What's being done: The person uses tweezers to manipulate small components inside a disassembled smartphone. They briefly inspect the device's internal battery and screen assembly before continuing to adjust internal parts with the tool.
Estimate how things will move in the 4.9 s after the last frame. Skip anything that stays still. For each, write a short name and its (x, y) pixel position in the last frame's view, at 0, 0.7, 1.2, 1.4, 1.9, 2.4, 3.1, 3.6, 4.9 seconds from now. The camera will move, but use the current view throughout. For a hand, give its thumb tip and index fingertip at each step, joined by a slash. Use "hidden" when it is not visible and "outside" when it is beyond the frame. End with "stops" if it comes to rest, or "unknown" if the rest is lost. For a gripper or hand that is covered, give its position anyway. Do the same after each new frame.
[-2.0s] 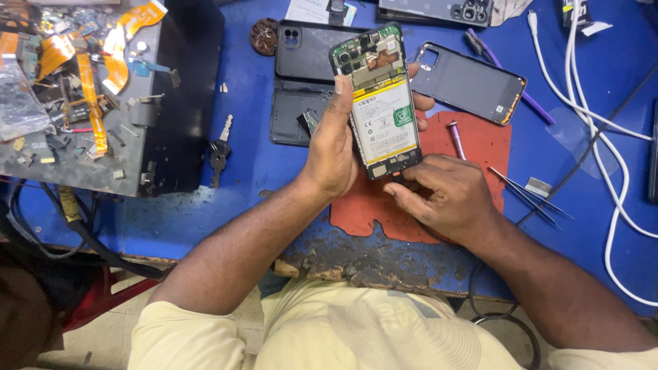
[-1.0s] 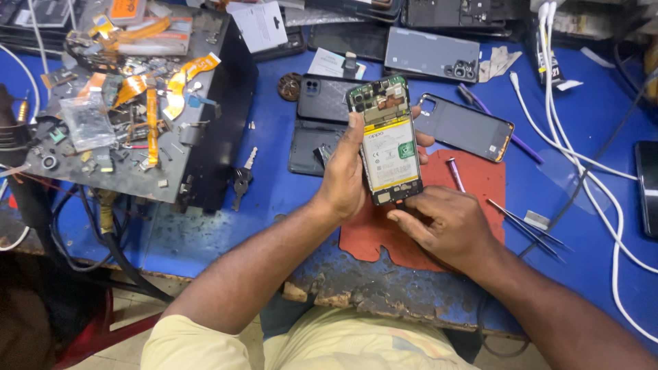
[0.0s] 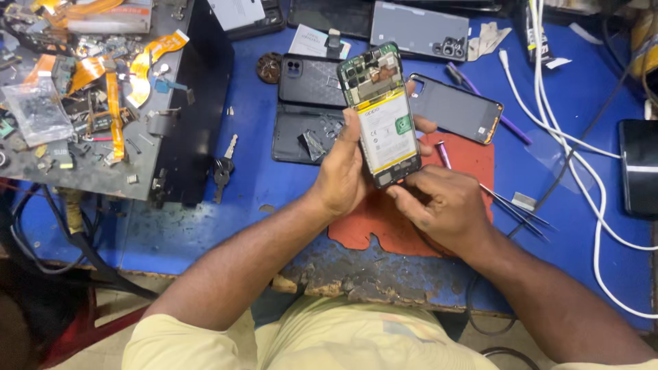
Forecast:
disassembled smartphone: (380, 116) (378, 92) (380, 99) (380, 102) (380, 105) (379, 106) (381, 109) (342, 80) (396, 163)
black charging cable: (471, 288) (464, 278) (468, 267) (467, 269) (467, 269) (468, 267) (469, 267) (465, 274) (487, 255)
left hand: (340, 107)/(406, 87) (389, 128)/(383, 108) (391, 130)/(385, 108) (392, 131)/(388, 108) (390, 130)/(386, 107) (388, 128)/(382, 104) (391, 132)/(384, 110) (348, 88)/(338, 65) (418, 173)/(435, 155)
right hand: (395, 192)/(407, 185) (422, 161)/(405, 169) (415, 162)/(411, 157) (411, 165)/(406, 160) (409, 168)/(404, 164) (411, 169)/(404, 163) (417, 169)/(414, 167) (388, 219)/(386, 213) (491, 202)/(499, 188)

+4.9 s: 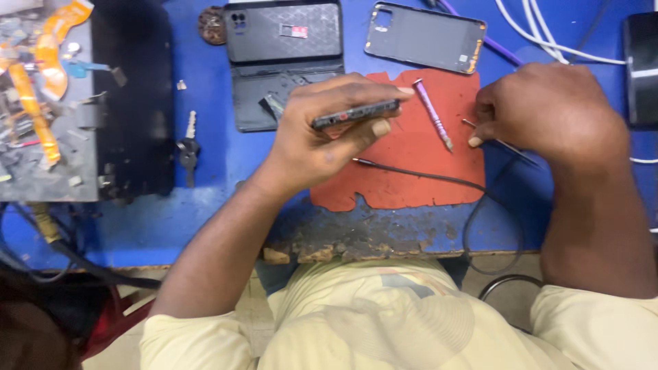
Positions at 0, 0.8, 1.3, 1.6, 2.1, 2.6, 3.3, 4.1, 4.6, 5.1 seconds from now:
disassembled smartphone: (356, 113) (351, 132) (347, 125) (358, 137) (366, 142) (362, 144) (359, 158) (357, 173) (356, 176) (355, 181)
metal tweezers: (506, 145) (518, 132) (532, 117) (558, 138) (527, 177) (532, 196) (468, 212) (474, 211) (478, 212) (476, 218)
left hand: (384, 121)/(400, 97) (367, 129)/(400, 93) (378, 125)/(397, 89) (383, 139)/(400, 112) (387, 147)/(395, 127) (385, 147)/(398, 125) (378, 156)/(390, 135) (382, 173)/(397, 151) (383, 179)/(397, 157) (384, 183)/(398, 162)
right hand: (480, 141)/(489, 123) (405, 139)/(412, 125) (458, 124)/(466, 108) (468, 145)/(489, 126) (451, 157)/(476, 147) (447, 164)/(467, 160) (409, 189)/(430, 177) (396, 197)/(417, 177) (395, 197)/(414, 179) (395, 205)/(413, 184)

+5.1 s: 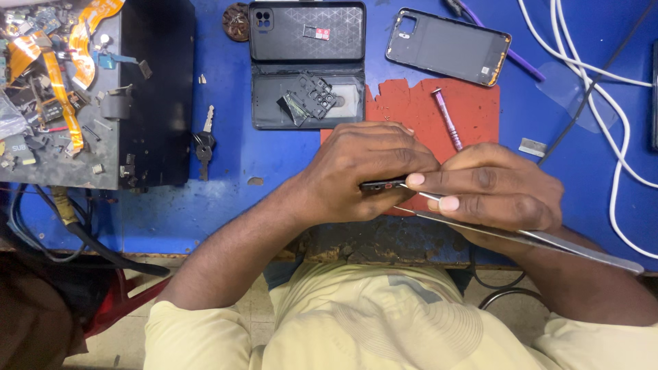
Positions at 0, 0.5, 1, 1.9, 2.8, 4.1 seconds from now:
disassembled smartphone: (385, 185) (383, 185) (381, 183) (383, 185) (380, 182) (346, 201)
metal tweezers: (519, 235) (518, 231) (521, 222) (514, 239) (504, 242) (617, 210)
left hand: (412, 189)/(431, 170) (414, 192)/(433, 172) (410, 191)/(429, 172) (409, 190)/(427, 170) (403, 189)/(431, 171) (379, 223)/(349, 173)
right hand: (425, 213)/(452, 194) (422, 208)/(451, 195) (433, 207)/(463, 195) (422, 211)/(442, 200) (426, 219)/(441, 206) (576, 149)/(639, 134)

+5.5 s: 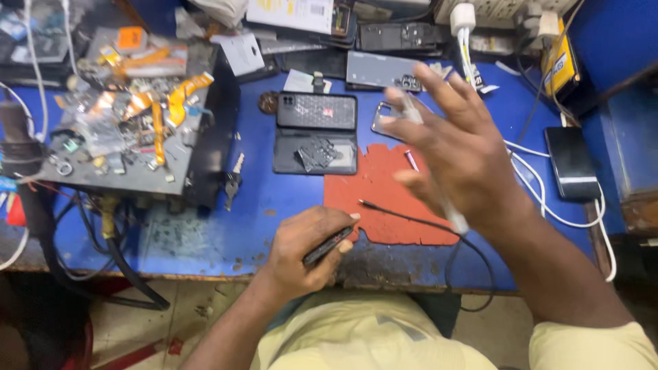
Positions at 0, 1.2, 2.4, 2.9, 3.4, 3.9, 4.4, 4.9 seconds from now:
disassembled smartphone: (328, 247) (343, 303) (338, 320) (339, 317) (341, 319) (338, 330) stops
metal tweezers: (430, 164) (438, 269) (398, 307) (400, 315) (394, 325) (403, 318) (401, 313) (409, 323)
left hand: (347, 241)/(350, 217) (361, 309)/(368, 288) (348, 319)/(350, 298) (349, 318)/(349, 293) (352, 323)/(350, 298) (355, 326)/(355, 303) stops
right hand: (398, 163)/(400, 109) (413, 269)/(395, 254) (362, 324)/(367, 299) (360, 325)/(364, 302) (360, 327)/(356, 310) (366, 329)/(360, 308) (375, 332)/(364, 308) (365, 329)/(366, 316)

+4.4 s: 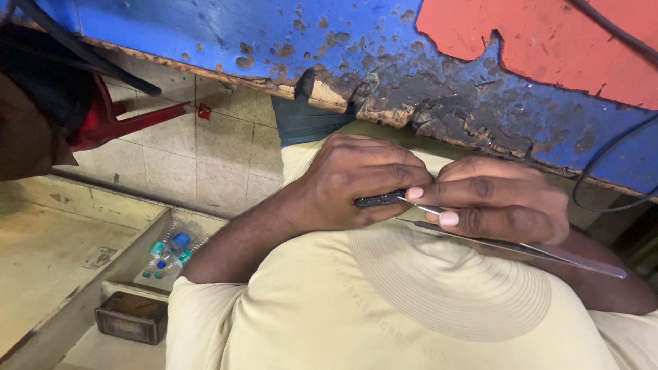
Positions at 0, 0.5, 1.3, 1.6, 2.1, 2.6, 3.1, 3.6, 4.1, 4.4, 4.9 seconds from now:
metal tweezers: (512, 246) (513, 259) (521, 245) (525, 254) (513, 258) (494, 258) (512, 257) (520, 261) (509, 265) (510, 262) (515, 234)
left hand: (411, 198)/(423, 179) (413, 205)/(426, 181) (413, 209)/(425, 187) (410, 209)/(426, 183) (415, 208)/(426, 183) (412, 212)/(426, 185) (408, 203)/(424, 181) (407, 202)/(424, 180) (411, 202)/(424, 178) (412, 213)/(426, 187) (413, 214)/(420, 188)
right hand: (444, 239)/(445, 211) (429, 226)/(440, 214) (462, 248)/(456, 218) (447, 238)/(446, 218) (429, 232)/(438, 219) (424, 227)/(429, 216) (436, 227)/(440, 213) (433, 225)/(440, 213) (425, 219)/(434, 216) (429, 230)/(436, 220) (452, 240)/(449, 218)

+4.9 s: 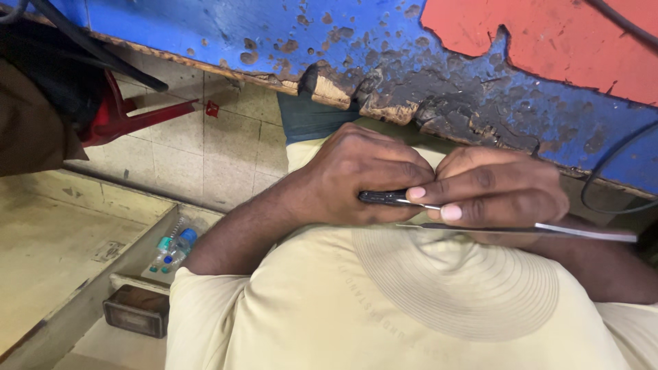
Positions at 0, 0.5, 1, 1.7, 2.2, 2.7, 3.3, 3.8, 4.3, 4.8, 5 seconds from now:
disassembled smartphone: (385, 197) (385, 193) (383, 194) (387, 191) (401, 197) (395, 227) (377, 231) (366, 167) (347, 165) (399, 174) (398, 178)
metal tweezers: (519, 230) (521, 258) (501, 261) (516, 251) (565, 186) outside outside outside outside (591, 167) (564, 168)
left hand: (417, 211)/(424, 185) (414, 205)/(427, 180) (419, 215)/(430, 185) (411, 200)/(428, 175) (426, 209)/(442, 191) outside/(527, 361) (440, 369)/(516, 324) (365, 235)/(390, 128) (363, 181)/(375, 154) (425, 179)/(440, 150) (423, 182)/(439, 155)
right hand: (456, 237)/(452, 214) (432, 228)/(438, 213) (426, 225)/(433, 216) (436, 225)/(437, 208) (546, 198)/(551, 166) (654, 126)/(654, 116) (633, 125)/(647, 104) (588, 100)/(609, 99) (610, 114)/(579, 103) (569, 194)/(557, 158) (505, 194)/(520, 174)

